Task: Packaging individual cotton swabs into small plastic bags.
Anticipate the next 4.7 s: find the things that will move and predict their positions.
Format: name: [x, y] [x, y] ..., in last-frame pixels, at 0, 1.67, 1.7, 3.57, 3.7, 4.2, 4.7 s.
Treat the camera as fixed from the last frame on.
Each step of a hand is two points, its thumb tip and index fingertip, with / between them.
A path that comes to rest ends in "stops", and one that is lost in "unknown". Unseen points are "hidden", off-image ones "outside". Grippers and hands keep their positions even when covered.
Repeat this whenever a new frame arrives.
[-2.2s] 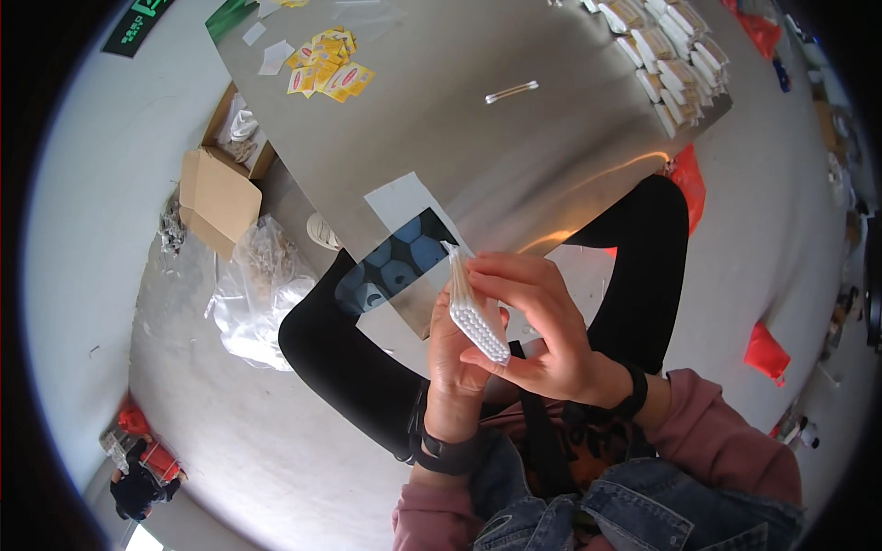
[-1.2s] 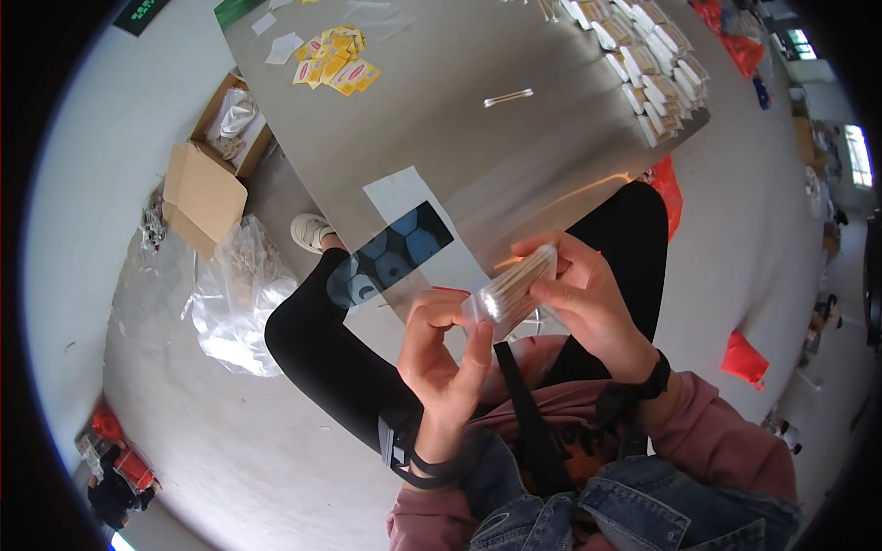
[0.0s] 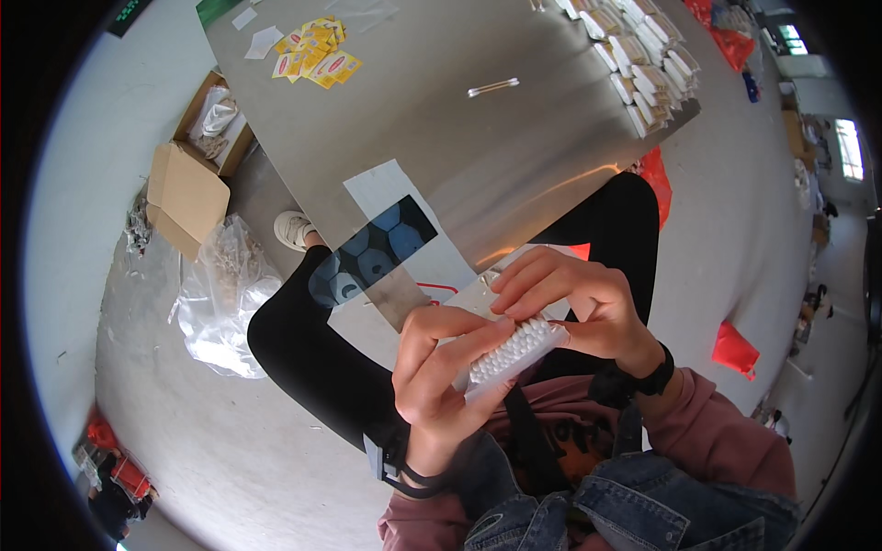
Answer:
small plastic bag of cotton swabs with yellow label: [514, 353] [499, 296] [499, 295] [483, 315] [489, 322] [500, 325] [472, 301]
left hand: [529, 359]/[500, 327] [492, 317]/[458, 295] [492, 319]/[462, 298] [500, 327]/[440, 296] [502, 329]/[448, 300] [524, 341]/[461, 297] [488, 302]/[475, 275]
right hand: [528, 343]/[514, 317] [516, 312]/[505, 286] [515, 312]/[505, 285] [511, 323]/[497, 292] [508, 324]/[500, 283] [515, 328]/[511, 295] [500, 296]/[493, 283]

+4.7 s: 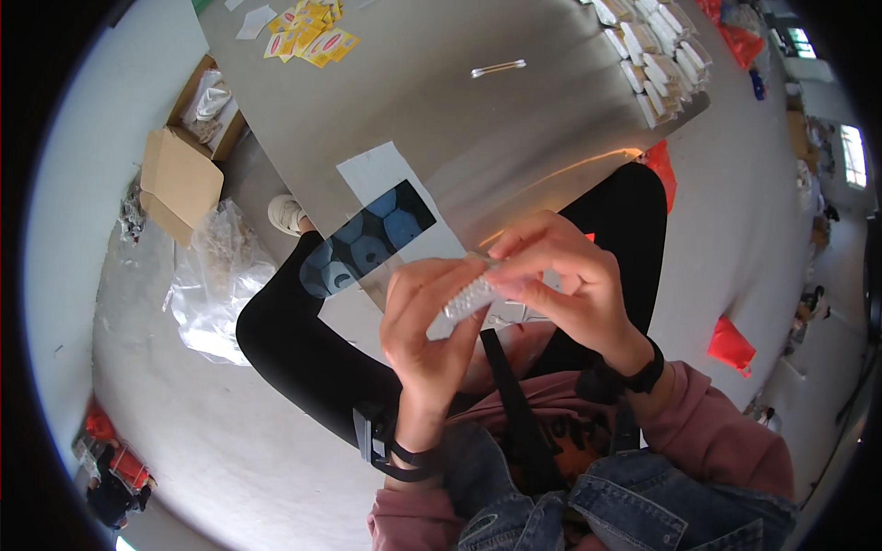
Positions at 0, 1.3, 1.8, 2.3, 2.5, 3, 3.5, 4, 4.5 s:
small plastic bag of cotton swabs with yellow label: [473, 296] [477, 210] [461, 205] [459, 207] [469, 203] [469, 206] [467, 218] [483, 177] [478, 172]
left hand: [490, 296]/[477, 268] [471, 213]/[469, 200] [447, 208]/[446, 204] [454, 219]/[427, 191] [451, 214]/[437, 199] [450, 219]/[442, 204] [458, 239]/[453, 202] [470, 233]/[475, 205] [468, 215]/[462, 165]
right hand: [504, 291]/[496, 278] [492, 194]/[488, 192] [474, 191]/[474, 190] [479, 215]/[468, 169] [481, 212]/[470, 180] [482, 217]/[470, 185] [488, 229]/[474, 204] [557, 157]/[541, 111] [484, 122]/[492, 83]

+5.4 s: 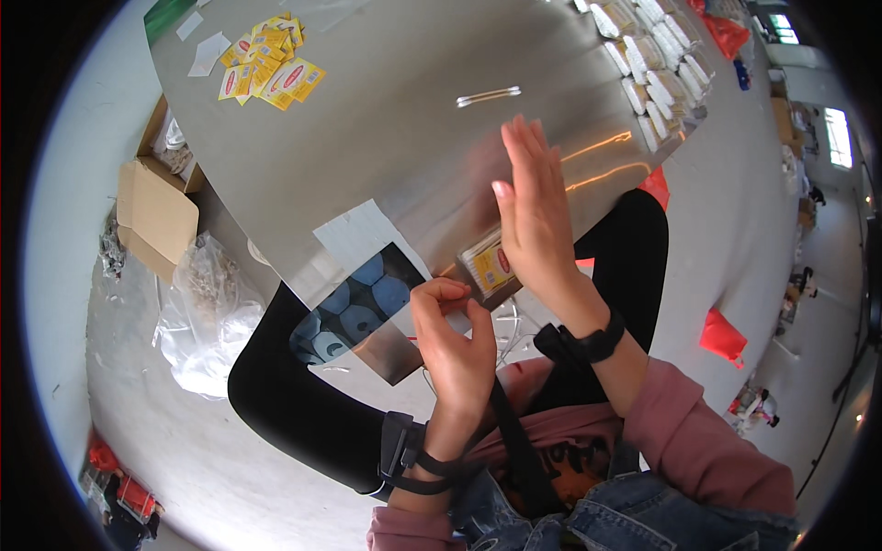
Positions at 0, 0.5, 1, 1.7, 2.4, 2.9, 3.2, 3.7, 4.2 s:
small plastic bag of cotton swabs with yellow label: [492, 263] [484, 261] [504, 255] [462, 268] [468, 259] [466, 262] [470, 281] [490, 307] [490, 317]
left hand: [468, 303]/[457, 291] [467, 295]/[456, 282] [494, 272]/[474, 234] [459, 284]/[447, 261] [459, 279]/[457, 266] [462, 278]/[449, 259] [478, 291]/[468, 252] [484, 317]/[485, 278] [498, 324]/[496, 287]
right hand: [500, 181]/[511, 129] [484, 167]/[504, 121] [534, 267]/[547, 225] [492, 268]/[482, 250] [495, 261]/[486, 251] [496, 255]/[488, 249] [507, 273]/[500, 266] [523, 317]/[519, 311] [527, 319]/[526, 309]

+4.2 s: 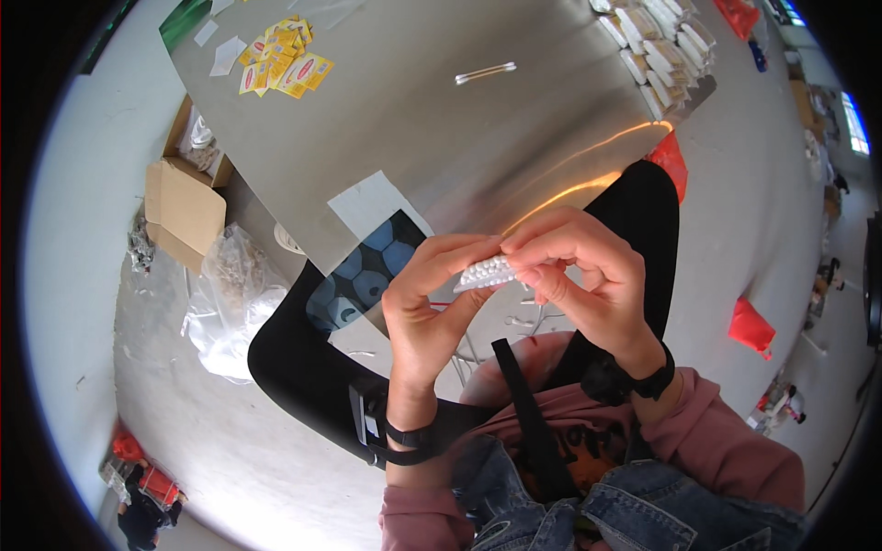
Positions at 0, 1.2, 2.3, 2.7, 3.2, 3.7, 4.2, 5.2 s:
small plastic bag of cotton swabs with yellow label: [488, 271] [510, 273] [494, 276] [490, 260] [485, 259] [475, 250] [485, 240] [481, 246]
left hand: [500, 283]/[494, 243] [497, 291]/[459, 281] [485, 294]/[458, 289] [489, 285]/[443, 232] [487, 276]/[459, 234] [480, 270]/[461, 236] [477, 246]/[471, 225] [470, 261]/[463, 251]
right hand: [521, 270]/[518, 259] [529, 288]/[531, 256] [525, 296]/[532, 273] [515, 293]/[519, 278] [511, 265]/[499, 236] [506, 257]/[494, 237] [496, 233]/[490, 227] [503, 238]/[491, 240]

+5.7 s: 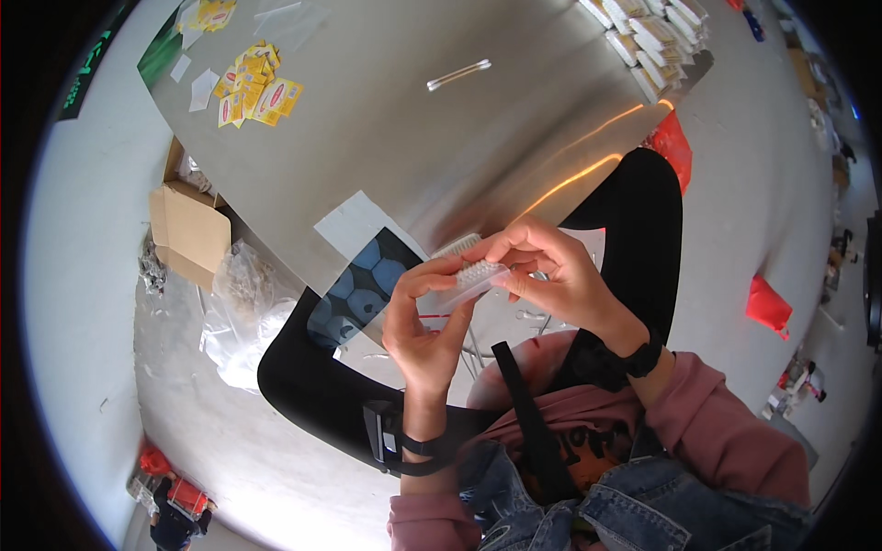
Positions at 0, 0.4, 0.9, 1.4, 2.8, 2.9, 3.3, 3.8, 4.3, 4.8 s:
small plastic bag of cotton swabs with yellow label: [469, 269] [468, 266] [466, 257] [467, 263] [511, 402] [511, 404] [515, 391] [622, 112] outside outside
left hand: [471, 291]/[447, 276] [476, 293]/[462, 269] [477, 295]/[476, 285] [467, 286]/[461, 276] [528, 428]/[505, 407] [528, 431]/[505, 411] [532, 429]/[502, 393] [441, 272]/[440, 257] [281, 175]/[282, 161] [298, 152]/[299, 142]
right hand: [497, 278]/[489, 257] [492, 278]/[486, 268] [504, 278]/[501, 271] [496, 268]/[494, 263] [520, 383]/[495, 374] [520, 385]/[495, 376] [520, 382]/[503, 365] [634, 115]/[648, 88] outside outside

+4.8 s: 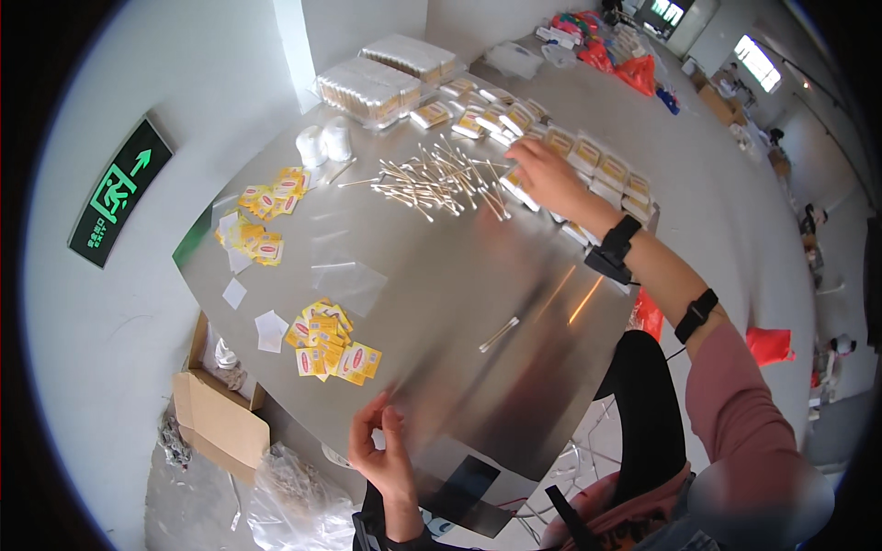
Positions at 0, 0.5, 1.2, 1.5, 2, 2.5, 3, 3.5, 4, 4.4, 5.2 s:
pile of loose cotton swabs: [438, 180] [438, 180] [438, 180] [438, 180] [438, 180] [438, 180] [452, 212] [451, 289] [460, 278] stops
small bunch of cotton swabs: [499, 335] [499, 335] [499, 335] [499, 335] [499, 335] [499, 335] [499, 335] [496, 336] [494, 337] [497, 371] [495, 380]
single wooden cotton swab: [339, 171] [339, 171] [339, 171] [339, 171] [339, 171] [358, 185] hidden hidden hidden hidden hidden
left hand: [388, 408]/[383, 397] [383, 407]/[380, 401] [392, 408]/[389, 398] [391, 406]/[389, 397] [423, 408]/[410, 393] [396, 406]/[389, 398] [421, 406]/[415, 397] [447, 416]/[439, 405] [460, 343]/[468, 318] [482, 385]/[486, 369] [485, 394]/[477, 387]
right hand: [520, 171]/[512, 149] [456, 147]/[456, 139] [456, 195]/[467, 174] [460, 243]/[468, 216] [461, 288]/[460, 243] [356, 191]/[354, 180] [427, 177]/[424, 153] [437, 280]/[419, 246] [504, 351]/[500, 342] [526, 364]/[523, 362] [508, 367]/[509, 359]

